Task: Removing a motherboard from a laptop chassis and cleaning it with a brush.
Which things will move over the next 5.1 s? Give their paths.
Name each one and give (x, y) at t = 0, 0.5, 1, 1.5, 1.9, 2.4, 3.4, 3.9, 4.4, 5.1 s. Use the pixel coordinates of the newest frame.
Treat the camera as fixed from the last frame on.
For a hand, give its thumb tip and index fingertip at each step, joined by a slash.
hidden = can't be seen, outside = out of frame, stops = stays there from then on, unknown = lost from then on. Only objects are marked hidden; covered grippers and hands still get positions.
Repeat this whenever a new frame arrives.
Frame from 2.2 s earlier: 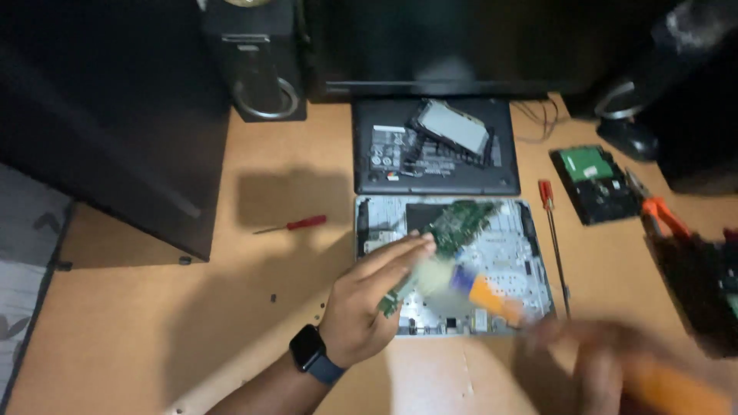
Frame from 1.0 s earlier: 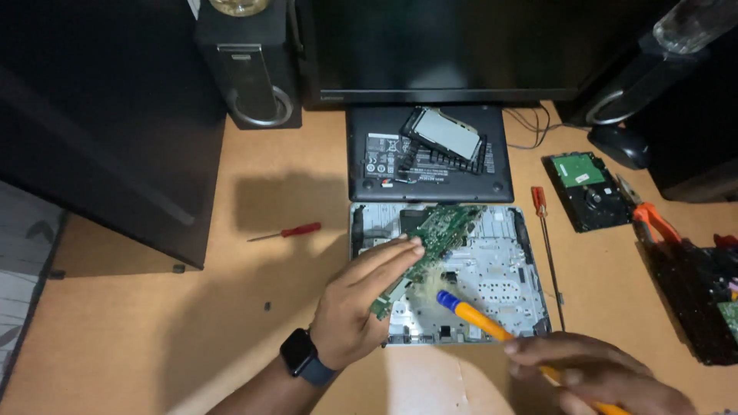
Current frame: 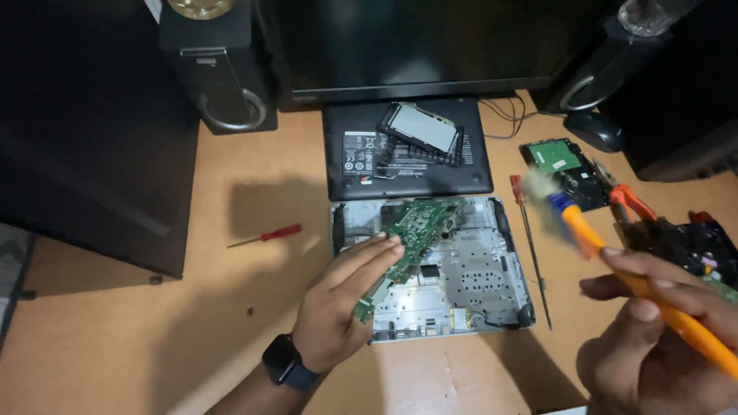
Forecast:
orange-handled brush: (613, 261) (545, 282) (577, 241) (533, 224) (599, 265) (528, 280) (514, 267) (550, 292) (580, 298) (567, 241)
left hand: (374, 316)/(398, 251) (371, 304)/(399, 252) (365, 309)/(395, 251) (340, 308)/(403, 257) (379, 323)/(404, 254) (361, 320)/(402, 259) (362, 319)/(404, 261) (374, 289)/(410, 272) (366, 342)/(403, 262) (364, 342)/(405, 264)
right hand: (644, 304)/(655, 293) (614, 315)/(616, 298) (606, 275)/(607, 258) (564, 264)/(553, 252) (656, 280)/(640, 263) (567, 280)/(533, 275) (577, 299)/(563, 275) (639, 324)/(634, 293) (648, 331)/(626, 298) (615, 271)/(610, 257)

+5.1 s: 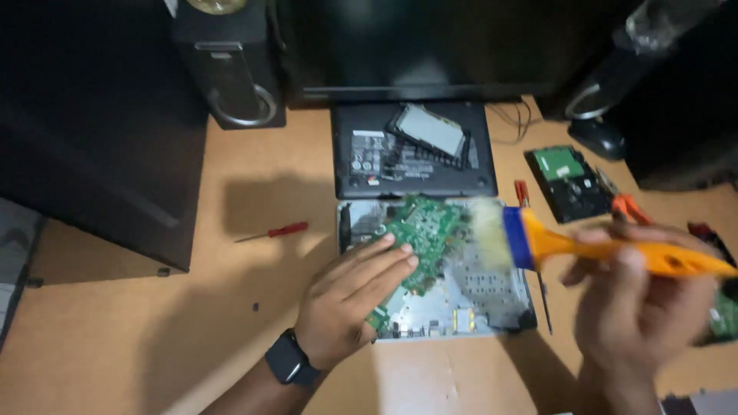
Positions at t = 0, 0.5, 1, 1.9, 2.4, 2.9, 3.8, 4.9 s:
green laptop motherboard: (417, 249) (414, 252) (426, 271) (427, 256) (425, 266) (377, 221) (392, 222) (400, 215)
orange-handled brush: (577, 246) (606, 279) (545, 187) (499, 253) (579, 176) (458, 267) (411, 307) (426, 295)
left hand: (376, 340)/(414, 265) (376, 300)/(418, 273) (417, 328)/(438, 313) (414, 334)/(437, 315) (405, 311)/(431, 297) (350, 242)/(357, 237) (356, 248)/(368, 250) (346, 244)/(351, 266)
right hand: (624, 276)/(619, 262) (659, 274)/(662, 274) (562, 177)/(556, 164) (532, 196)/(514, 186) (607, 164)/(616, 142) (488, 284)/(476, 279) (434, 326)/(424, 323) (438, 315)/(427, 307)

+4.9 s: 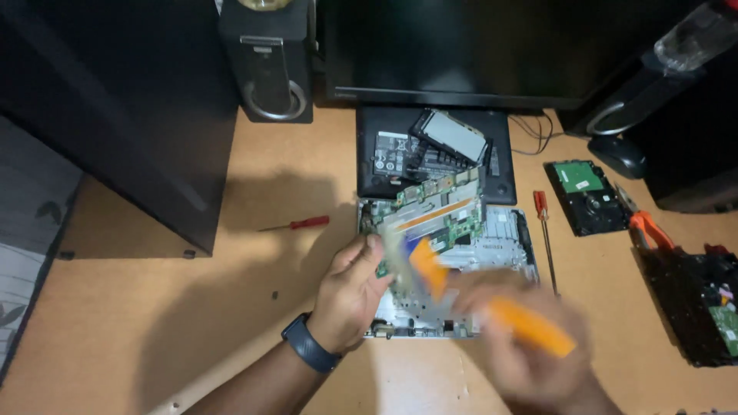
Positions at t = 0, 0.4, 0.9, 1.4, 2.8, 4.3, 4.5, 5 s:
green laptop motherboard: (430, 217) (433, 221) (426, 217) (426, 216) (413, 212) (487, 237) (475, 266) (404, 197)
orange-handled brush: (464, 293) (446, 295) (447, 300) (455, 303) (456, 291) (574, 241) (554, 257) (530, 275)
left hand: (375, 240)/(379, 263) (375, 241)/(386, 251) (371, 237)/(382, 248) (373, 239)/(388, 247) (363, 233)/(377, 232) (381, 261)/(416, 220) (397, 283)/(433, 248) (386, 237)/(394, 239)
right hand: (475, 312)/(463, 305) (472, 317)/(453, 310) (462, 315)/(447, 313) (467, 316)/(452, 312) (477, 300)/(463, 300) (557, 247)/(564, 230) (544, 263)/(549, 238) (567, 307)/(557, 277)

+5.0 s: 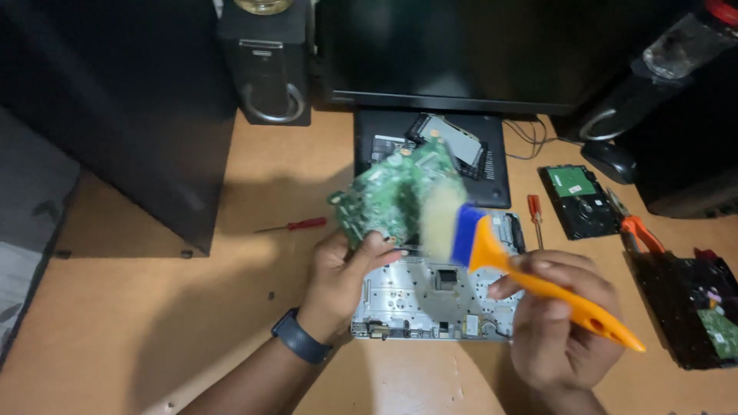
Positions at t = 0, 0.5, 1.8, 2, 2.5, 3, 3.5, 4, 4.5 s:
green laptop motherboard: (398, 196) (427, 212) (429, 219) (432, 211) (438, 221) (436, 222) (431, 217) (439, 224) (428, 216)
orange-handled brush: (519, 271) (463, 288) (541, 244) (490, 277) (522, 277) (553, 240) (547, 236) (506, 291) (640, 254)
left hand: (380, 236)/(388, 238) (398, 255)/(406, 247) (401, 260)/(414, 243) (399, 259)/(411, 251) (398, 257)/(413, 247) (400, 256)/(411, 251) (399, 255)/(414, 238) (398, 260)/(411, 255) (389, 247)/(384, 257)
right hand: (554, 301)/(545, 273) (479, 311)/(470, 302) (542, 268)/(542, 259) (497, 300)/(488, 290) (539, 289)/(527, 285) (566, 256)/(561, 264) (514, 232)/(527, 215) (528, 260)/(513, 261) (610, 239)/(628, 236)

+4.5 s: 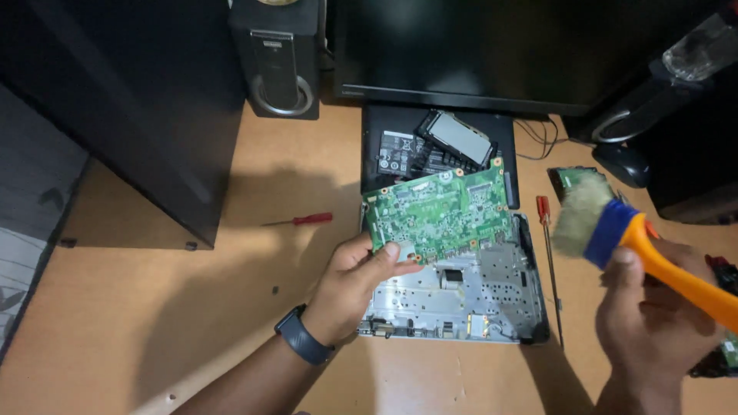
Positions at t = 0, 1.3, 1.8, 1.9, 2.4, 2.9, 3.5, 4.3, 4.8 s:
green laptop motherboard: (438, 216) (432, 204) (438, 211) (432, 209) (442, 217) (439, 217) (423, 212) (434, 221) (431, 223)
orange-handled brush: (655, 261) (529, 312) (529, 263) (452, 307) (515, 262) (510, 305) (434, 302) (545, 265) (616, 209)
left hand: (397, 246)/(391, 256) (396, 246)/(410, 228) (405, 258)/(419, 247) (406, 261)/(419, 252) (418, 274)/(432, 245) (416, 278)/(432, 247) (368, 239)/(395, 218) (378, 231)/(373, 250) (375, 226)/(353, 256)
right hand: (624, 244)/(643, 242) (488, 297)/(487, 283) (495, 260)/(501, 250) (440, 301)/(442, 289) (479, 262)/(475, 251) (481, 311)/(462, 274) (422, 284)/(419, 259) (538, 249)/(561, 254) (576, 210)/(595, 203)

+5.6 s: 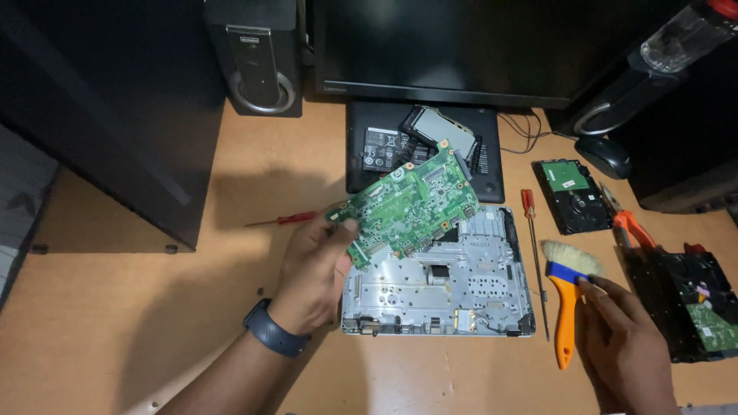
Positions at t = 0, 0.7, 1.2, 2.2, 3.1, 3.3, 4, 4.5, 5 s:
green laptop motherboard: (407, 207) (447, 220) (446, 234) (453, 244) (455, 253) (456, 256) (447, 257) (438, 262) (444, 258)
orange-handled brush: (567, 297) (578, 277) (578, 277) hidden hidden hidden hidden hidden hidden
left hand: (356, 221)/(370, 207) (359, 251)/(392, 206) (379, 242)/(381, 217) (381, 244)/(383, 230) (381, 246)/(376, 241) (378, 246)/(374, 245) (376, 248)/(378, 248) (372, 254)/(374, 255) (372, 246)/(374, 248)
right hand: (589, 307)/(582, 278) (503, 228)/(485, 220) (497, 244)/(489, 248) (512, 250)/(509, 266) (517, 255)/(512, 250) (516, 260)/(513, 252) (505, 261)/(498, 257) (503, 271)/(491, 261) (508, 266)/(499, 258)

